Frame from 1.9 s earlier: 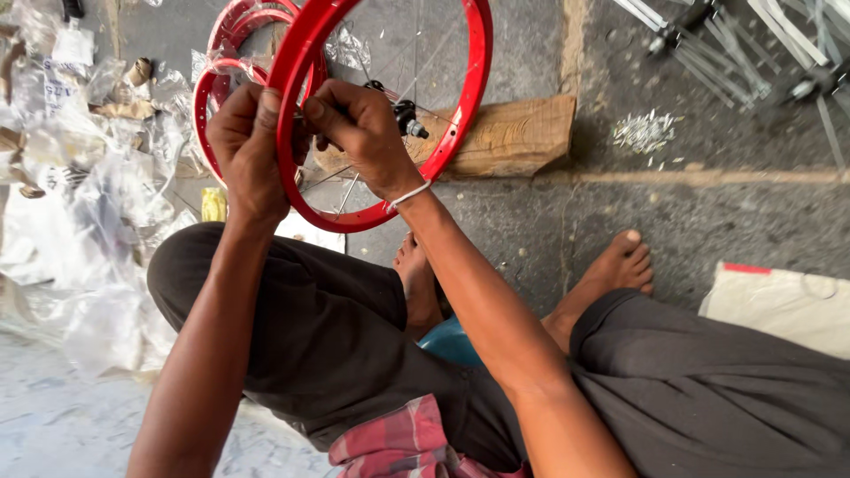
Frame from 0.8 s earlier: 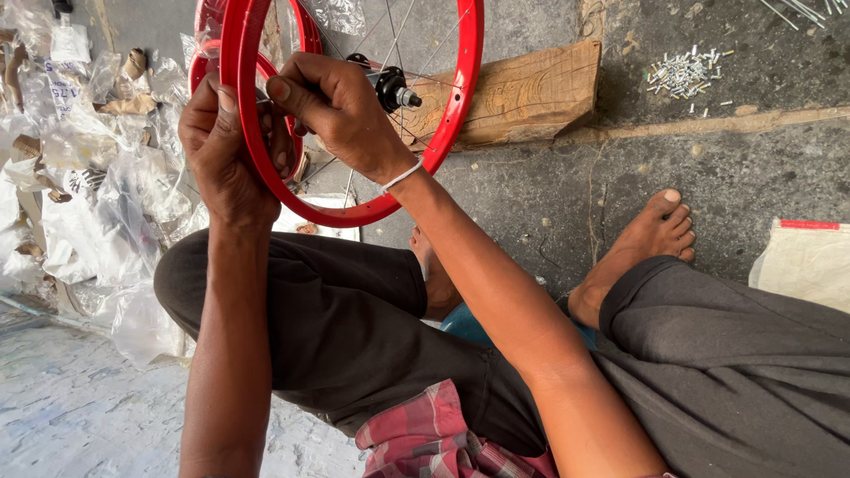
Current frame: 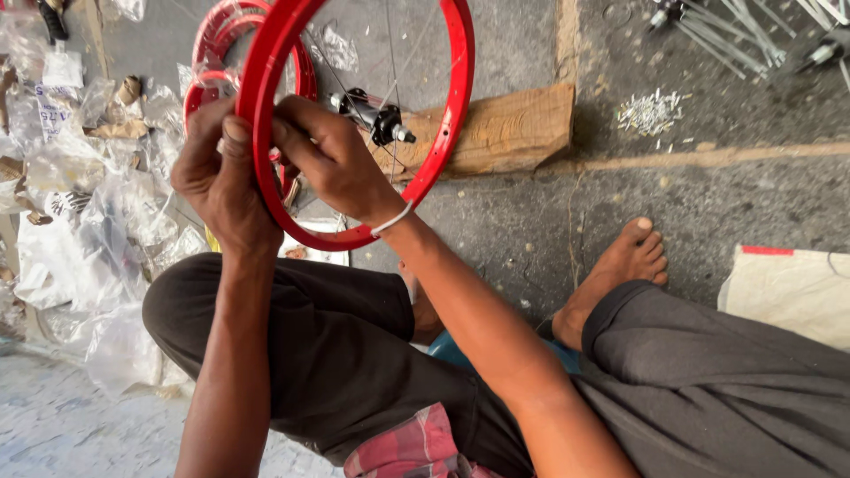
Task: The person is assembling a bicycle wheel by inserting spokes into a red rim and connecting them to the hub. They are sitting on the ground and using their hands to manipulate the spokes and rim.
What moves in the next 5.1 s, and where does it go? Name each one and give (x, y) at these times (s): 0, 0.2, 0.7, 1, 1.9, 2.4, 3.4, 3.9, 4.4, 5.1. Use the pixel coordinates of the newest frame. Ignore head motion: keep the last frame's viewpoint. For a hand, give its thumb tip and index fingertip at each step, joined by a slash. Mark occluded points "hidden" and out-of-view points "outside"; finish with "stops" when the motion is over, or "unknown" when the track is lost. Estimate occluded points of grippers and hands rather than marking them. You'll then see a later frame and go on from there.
red bicycle wheel with black hub and spokes: (359, 106) (357, 104) (349, 109) (352, 108) (349, 101) (337, 105) (310, 114) (373, 102) (325, 104) (382, 95)
left hand: (237, 122)/(249, 101) (234, 123)/(244, 98) (233, 127)/(239, 99) (238, 127)/(241, 99) (233, 84)/(255, 86) unknown
right hand: (272, 131)/(267, 124) (281, 139)/(268, 117) (271, 136)/(260, 122) (272, 129)/(258, 132) (289, 98)/(274, 100) outside (513, 76)/(511, 60) (492, 19)/(471, 7) (426, 97)/(384, 80) (467, 97)/(492, 93)

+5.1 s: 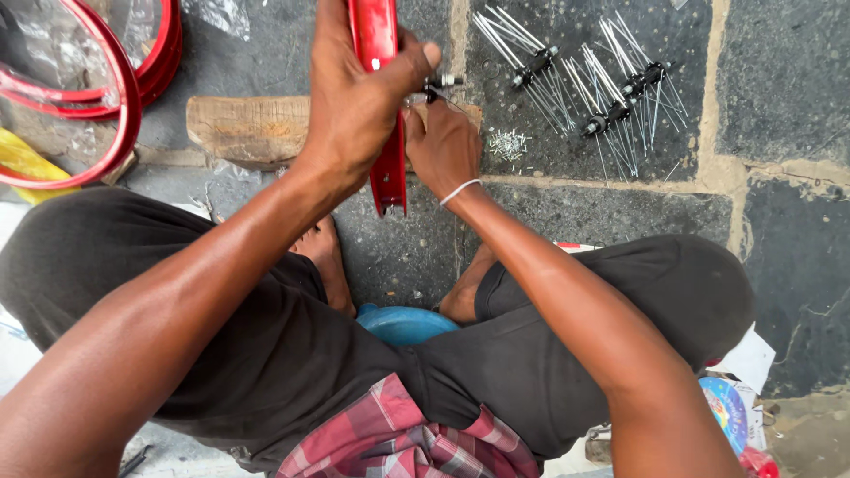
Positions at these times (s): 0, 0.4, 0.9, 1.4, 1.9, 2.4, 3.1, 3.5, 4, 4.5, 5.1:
red bicycle wheel with black hub and spokes: (382, 86) (390, 88) (386, 86) (376, 81) (379, 81) (382, 77) (394, 80) (397, 103) (424, 50) (421, 79) (412, 98)
left hand: (432, 49)/(390, 4) (439, 58)/(400, 7) (429, 44)/outside (414, 36)/outside (423, 36)/outside (417, 90)/(408, 46) (423, 117)/(414, 38) (429, 120)/(416, 65) (445, 111)/(438, 37) (457, 126)/(447, 52) (459, 144)/(448, 63)
right hand: (416, 113)/(430, 116) (417, 105)/(425, 127) (418, 105)/(423, 130) (426, 141)/(432, 120) (437, 57)/(429, 50) (416, 90)/(406, 73) (410, 83)/(406, 70) (573, 79)/(572, 87) (529, 175)/(534, 171) outside (465, 54)/(450, 7)

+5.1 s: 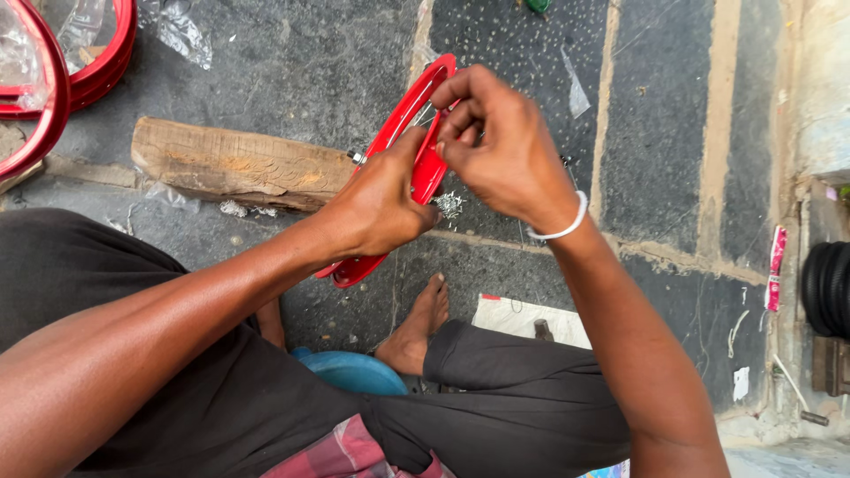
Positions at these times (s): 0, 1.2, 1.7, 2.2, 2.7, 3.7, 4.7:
red bicycle wheel with black hub and spokes: (396, 170) (365, 138) (390, 150) (355, 136) (358, 141) (387, 147) (355, 132)
left hand: (433, 213)/(428, 145) (370, 78)/(370, 39) (371, 82)/(375, 46) (366, 73)/(365, 32) (351, 62)/(353, 22) (399, 84)/(406, 63) (392, 91)/(392, 49)
right hand: (447, 143)/(440, 106) (362, 126)/(350, 123) (386, 114)/(371, 96) (396, 130)/(373, 135) (401, 123)/(374, 139) (355, 157)/(367, 157) (390, 120)/(393, 110)

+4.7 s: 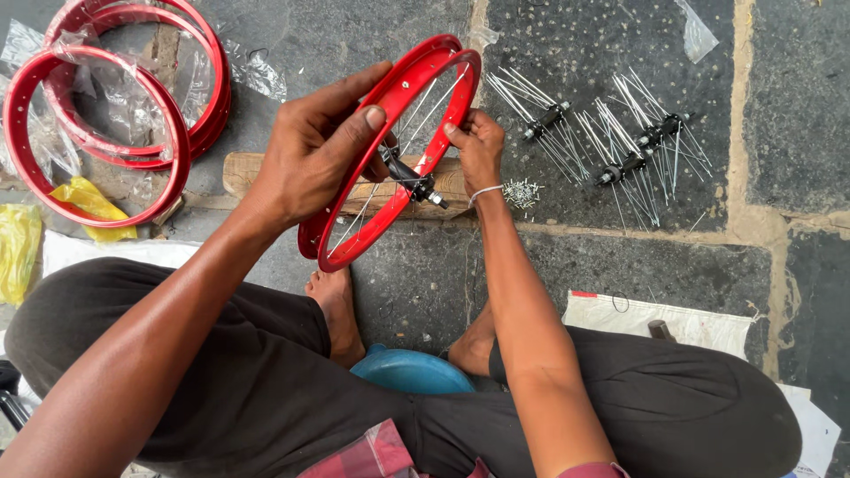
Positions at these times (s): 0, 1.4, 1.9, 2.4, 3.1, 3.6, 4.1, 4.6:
red bicycle wheel with black hub and spokes: (392, 153) (380, 149) (380, 150) (391, 156) (410, 153) (414, 156) (402, 163) (403, 167)
left hand: (380, 116)/(386, 66) (336, 126)/(348, 75) (338, 124)/(354, 73) (385, 71)/(398, 89) (414, 107)/(417, 64) (419, 107)/(426, 72) (410, 104)/(414, 122) (407, 97)/(406, 120)
right hand: (446, 127)/(448, 115) (431, 166)/(430, 161) (430, 164)/(427, 162) (415, 229)/(397, 238) (410, 196)/(403, 190) (404, 207)/(385, 215) (394, 217)/(371, 236) (423, 208)/(427, 202)

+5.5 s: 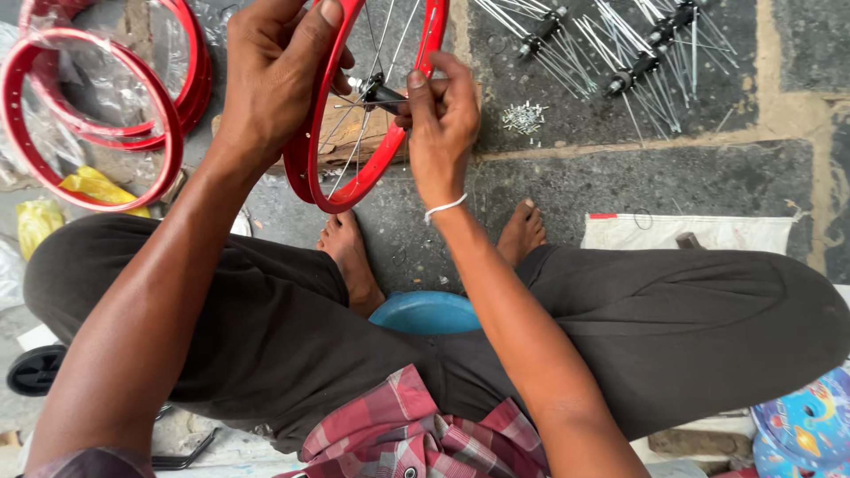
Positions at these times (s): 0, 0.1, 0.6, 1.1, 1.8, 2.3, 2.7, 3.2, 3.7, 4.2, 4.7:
red bicycle wheel with black hub and spokes: (368, 88) (367, 88) (374, 77) (385, 76) (387, 82) (369, 76) (354, 74) (355, 69) (359, 66) (355, 72) (362, 70)
left hand: (332, 7)/(351, 9) (323, 4)/(344, 12) outside/(308, 20) outside/(321, 26) (314, 3)/(343, 22) (328, 9)/outside (320, 22)/outside (323, 25)/outside (333, 20)/outside (336, 9)/outside (345, 2)/outside
right hand: (411, 78)/(417, 68) (396, 84)/(392, 81) (368, 100)/(345, 70) (370, 109)/(352, 69) (374, 95)/(351, 73) (373, 84)/(363, 63) (343, 90)/(348, 101) (345, 106)/(345, 114) (356, 109)/(365, 109) (338, 115)/(371, 79) (357, 102)/(368, 81)

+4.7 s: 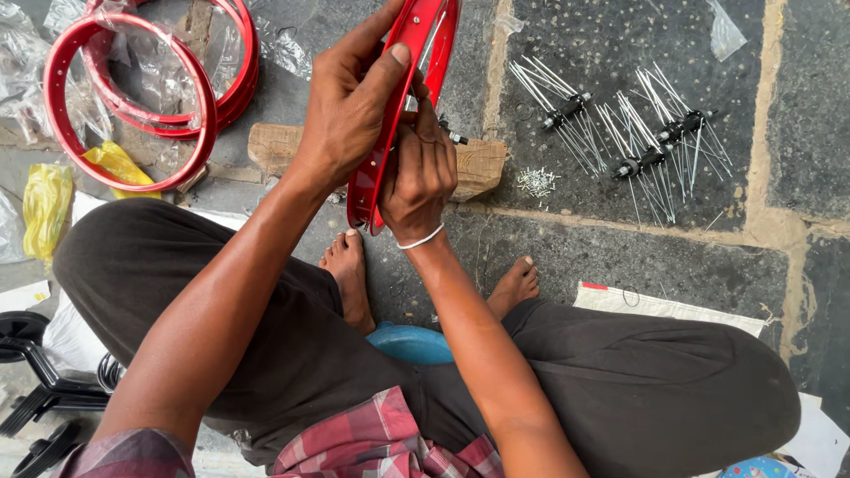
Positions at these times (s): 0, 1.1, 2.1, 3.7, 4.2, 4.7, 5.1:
red bicycle wheel with black hub and spokes: (402, 109) (380, 124) (381, 126) (380, 140) (388, 154) (369, 163) (328, 218)
left hand: (402, 53)/outside (390, 95)/(398, 18) (410, 141)/(403, 83) (408, 161)/(409, 89) (427, 143)/(418, 135) (415, 126)/(416, 127) (293, 144)/(328, 161)
right hand: (391, 134)/(403, 119) (407, 123)/(395, 122) (430, 95)/(431, 77) (395, 83)/(404, 80) unknown

